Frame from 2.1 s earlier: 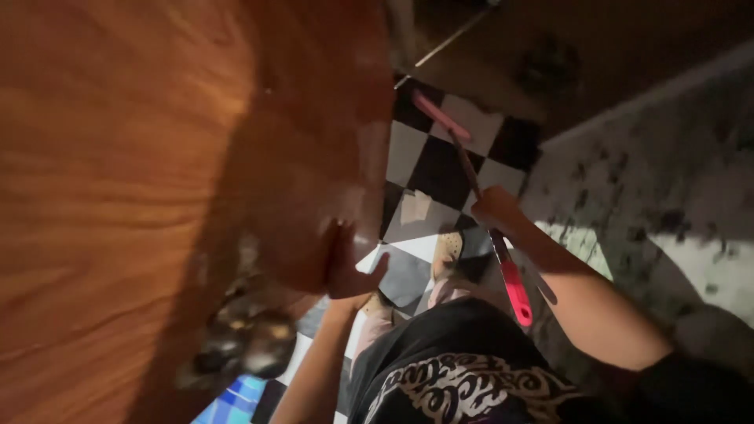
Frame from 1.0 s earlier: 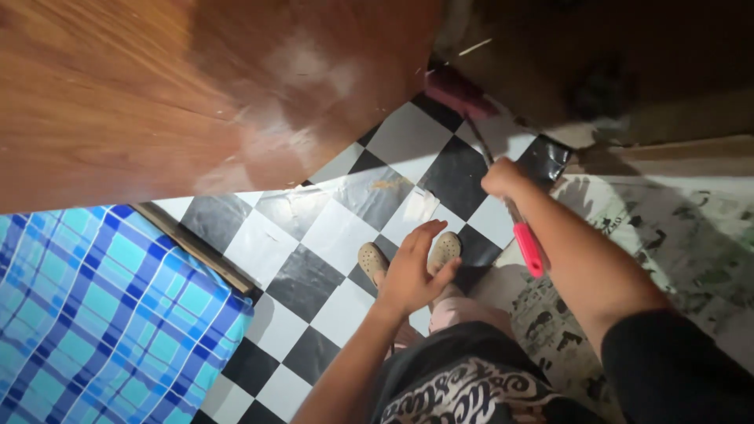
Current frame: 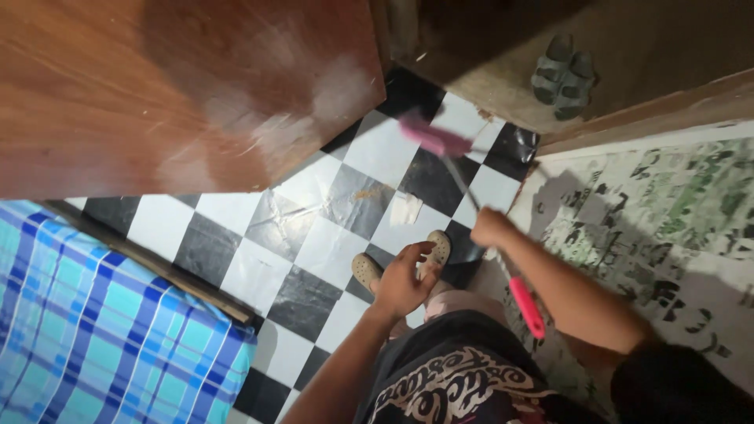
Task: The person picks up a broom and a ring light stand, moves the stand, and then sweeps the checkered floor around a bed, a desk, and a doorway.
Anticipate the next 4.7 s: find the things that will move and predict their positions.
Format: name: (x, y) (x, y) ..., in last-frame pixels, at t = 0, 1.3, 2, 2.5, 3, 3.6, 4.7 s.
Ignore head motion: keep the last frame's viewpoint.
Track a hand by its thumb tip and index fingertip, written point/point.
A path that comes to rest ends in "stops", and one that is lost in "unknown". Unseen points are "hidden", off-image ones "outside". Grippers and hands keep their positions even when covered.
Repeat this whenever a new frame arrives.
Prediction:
pink broom with metal handle: (475, 205) (515, 231) (500, 241) (535, 222) (459, 287) (438, 218) (448, 143)
left hand: (438, 268)/(430, 247) (469, 266)/(467, 243) (449, 279)/(445, 258) (436, 283)/(434, 259) (380, 287)/(387, 264) (321, 252)/(310, 224) (311, 230)/(273, 200)
right hand: (479, 230)/(485, 224) (526, 256)/(518, 249) (513, 269)/(515, 273) (531, 241)/(530, 248) (464, 305)/(464, 306) (450, 246)/(446, 253) (458, 166)/(466, 174)

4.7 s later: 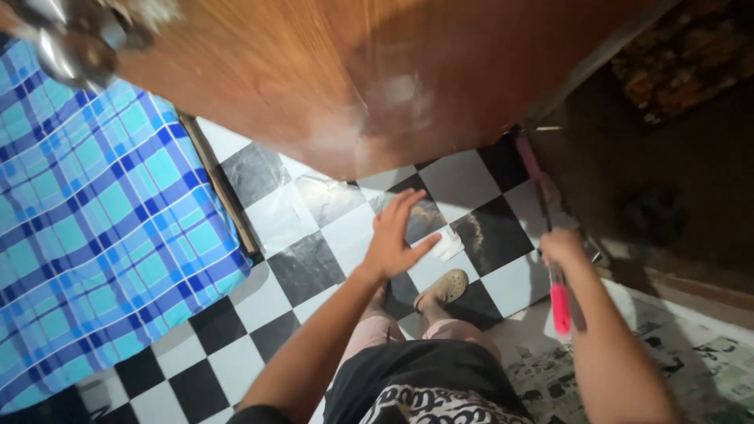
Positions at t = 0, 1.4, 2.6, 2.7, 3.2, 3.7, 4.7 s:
pink broom with metal handle: (548, 224) (541, 282) (521, 335) (499, 338) (469, 355) (402, 333) (309, 259)
left hand: (435, 238)/(418, 193) (472, 319)/(474, 281) (494, 336)/(518, 310) (485, 314)/(498, 288) (419, 294)/(438, 277) (371, 310)/(392, 296) (270, 176)/(291, 169)
right hand: (544, 249)/(547, 260) (540, 307)/(543, 309) (511, 353)/(517, 354) (482, 357)/(491, 360) (456, 369)/(457, 381) (373, 351)/(376, 353) (290, 263)/(285, 264)

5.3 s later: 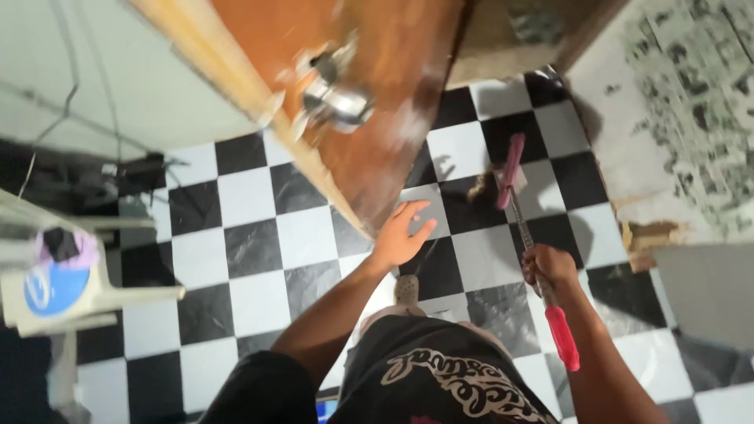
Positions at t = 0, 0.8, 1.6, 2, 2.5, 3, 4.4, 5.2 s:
pink broom with metal handle: (525, 236) (494, 295) (462, 319) (453, 307) (407, 293) (506, 272) outside outside
brown wooden door: (353, 77) (353, 77) (391, 142) (379, 131) (371, 112) (508, 112) outside outside
left hand: (432, 222)/(426, 203) (363, 264)/(343, 234) (356, 188)/(273, 150) (357, 112)/(293, 101) (352, 121)/(293, 109) (533, 129)/(516, 75) outside outside
right hand: (527, 254)/(529, 261) (499, 307)/(502, 307) (464, 292)/(451, 298) (435, 297)/(439, 275) (394, 267)/(401, 264) (519, 239)/(505, 242) outside outside

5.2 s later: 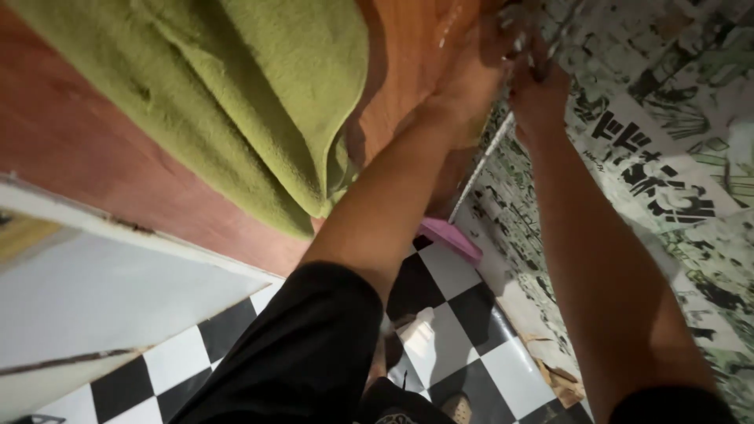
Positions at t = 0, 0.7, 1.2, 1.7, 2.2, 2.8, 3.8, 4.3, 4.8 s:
pink broom with metal handle: (504, 127) (507, 76) (502, 83) (554, 258) outside outside outside outside outside
brown wooden door: (383, 100) outside outside (355, 118) (355, 118) (355, 118) hidden hidden hidden
left hand: (515, 30)/(509, 3) (491, 40)/(504, 1) (486, 50)/(502, 6) (590, 266)/(594, 251) outside outside outside outside outside
right hand: (518, 58)/(520, 37) (497, 34)/(506, 4) (493, 48)/(483, 46) (533, 241)/(542, 219) outside outside outside outside outside

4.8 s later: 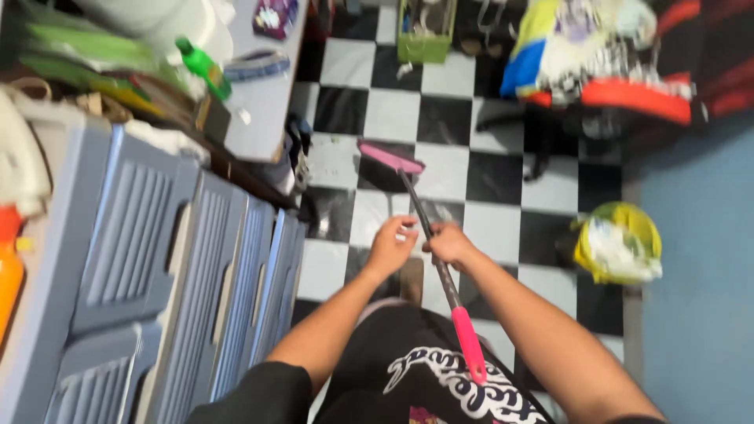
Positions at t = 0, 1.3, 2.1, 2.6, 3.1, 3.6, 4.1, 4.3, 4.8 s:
pink broom with metal handle: (429, 233) (425, 22) outside outside outside (417, 16) (379, 9) (405, 50) (381, 6)
left hand: (415, 233)/(415, 222) (412, 11)/(402, 7) outside outside outside outside outside outside outside
right hand: (424, 248)/(424, 243) (434, 29)/(436, 35) outside outside outside (424, 15)/(433, 17) (389, 12)/(394, 11) (426, 51)/(432, 50) (395, 5)/(392, 12)

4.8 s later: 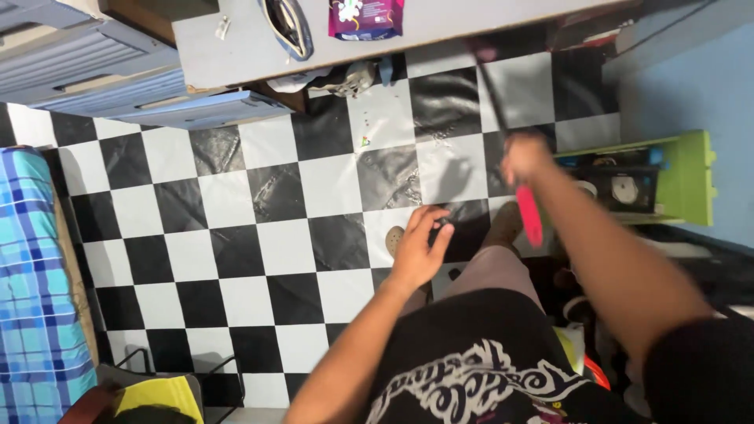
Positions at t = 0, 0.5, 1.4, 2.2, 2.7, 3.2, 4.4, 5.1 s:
pink broom with metal handle: (504, 134) (475, 157) (607, 158) (592, 110) (592, 131) (532, 154) (511, 206) (501, 253)
left hand: (451, 227)/(448, 212) (459, 222)/(455, 206) (584, 238)/(583, 222) (516, 199)/(517, 187) (528, 197)/(530, 186) (542, 176)/(548, 172) (453, 197)/(461, 192) (424, 222)/(431, 218)
right hand: (510, 154)/(500, 152) (470, 176)/(466, 172) (591, 192)/(593, 194) (568, 154)/(563, 158) (525, 187)/(528, 189) (499, 177)/(494, 182) (491, 239)/(495, 235) (499, 274)/(494, 269)

